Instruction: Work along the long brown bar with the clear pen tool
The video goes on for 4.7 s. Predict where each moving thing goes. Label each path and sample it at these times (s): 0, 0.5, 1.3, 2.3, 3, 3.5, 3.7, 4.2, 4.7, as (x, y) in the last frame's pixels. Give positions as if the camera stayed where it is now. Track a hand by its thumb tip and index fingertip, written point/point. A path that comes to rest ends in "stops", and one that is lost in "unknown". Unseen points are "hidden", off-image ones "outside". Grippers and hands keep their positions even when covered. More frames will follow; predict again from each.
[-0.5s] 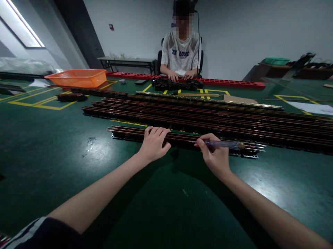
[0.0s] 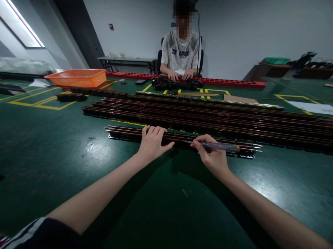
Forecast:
long brown bar: (178, 140) (178, 140) (178, 140) (175, 139) (170, 138) (166, 137) stops
left hand: (173, 141)/(166, 133) (171, 141)/(166, 133) (171, 140)/(166, 133) (169, 140)/(172, 131) (165, 139)/(173, 131) (162, 139)/(172, 131) (162, 139)/(173, 132) (160, 140)/(172, 132) (170, 141)/(170, 133)

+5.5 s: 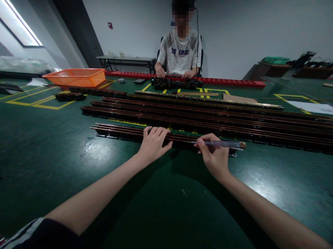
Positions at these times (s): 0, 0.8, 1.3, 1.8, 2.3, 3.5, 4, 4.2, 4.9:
long brown bar: (162, 138) (160, 137) (157, 136) (154, 135) (152, 135) (151, 135) (149, 134) stops
left hand: (171, 140)/(169, 133) (169, 140)/(170, 132) (166, 139)/(172, 131) (163, 140)/(172, 132) (162, 140)/(171, 133) (166, 140)/(170, 134) (171, 141)/(166, 133) stops

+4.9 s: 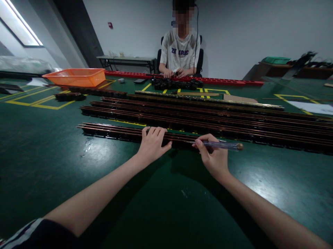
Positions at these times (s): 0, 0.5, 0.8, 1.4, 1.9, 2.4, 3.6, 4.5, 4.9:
clear pen tool: (219, 145) (219, 144) (218, 143) (217, 144) (217, 144) (219, 144) (229, 141) (227, 141) (225, 142)
long brown bar: (147, 134) (147, 134) (146, 134) (146, 135) (146, 135) (146, 135) (143, 135) (140, 134) (139, 134)
right hand: (196, 140)/(196, 144) (196, 140)/(196, 143) (196, 140)/(196, 143) (196, 139)/(196, 144) (195, 140)/(196, 143) (197, 139)/(197, 143) (205, 137)/(206, 143) (204, 138)/(205, 143) (202, 138)/(203, 144)

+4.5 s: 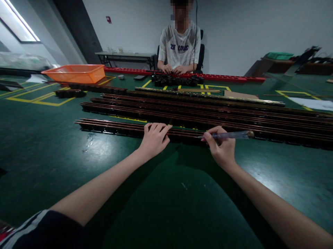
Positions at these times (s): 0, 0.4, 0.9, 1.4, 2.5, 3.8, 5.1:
clear pen tool: (227, 136) (225, 137) (226, 136) (228, 135) (228, 135) (241, 134) (196, 136)
long brown bar: (142, 130) (140, 130) (138, 129) (137, 130) (135, 129) (133, 129) (152, 130)
right hand: (204, 133)/(205, 137) (203, 133)/(203, 139) (204, 132)/(205, 139) (205, 132)/(206, 138) (205, 132)/(206, 138) (218, 128)/(218, 133) (199, 139)/(195, 133)

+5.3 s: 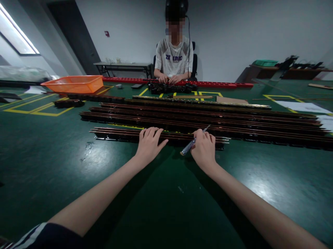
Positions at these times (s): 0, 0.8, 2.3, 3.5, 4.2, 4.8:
clear pen tool: (194, 142) (187, 145) (204, 144) (195, 146) (199, 145) (200, 143)
long brown bar: (158, 137) (171, 139) (208, 143) (218, 145) (223, 146) (227, 145)
left hand: (166, 139)/(163, 130) (168, 141)/(169, 133) (165, 140)/(162, 131) (165, 141)/(161, 131) (165, 141)/(163, 133) (164, 140)/(164, 131)
right hand: (198, 144)/(193, 138) (182, 143)/(185, 139) (205, 144)/(202, 142) (193, 143)/(194, 142) (202, 146)/(197, 142) (197, 138)/(195, 134)

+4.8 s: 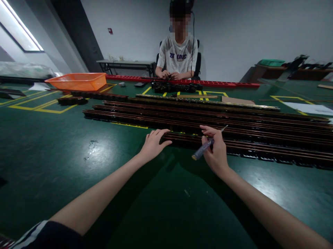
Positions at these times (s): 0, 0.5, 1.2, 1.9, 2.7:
clear pen tool: (208, 145) (196, 137) (191, 137) (192, 139) (193, 145)
right hand: (204, 139)/(202, 135) (179, 134)/(181, 136) (176, 134)/(177, 137) (177, 135)/(177, 139) (178, 138)/(177, 141)

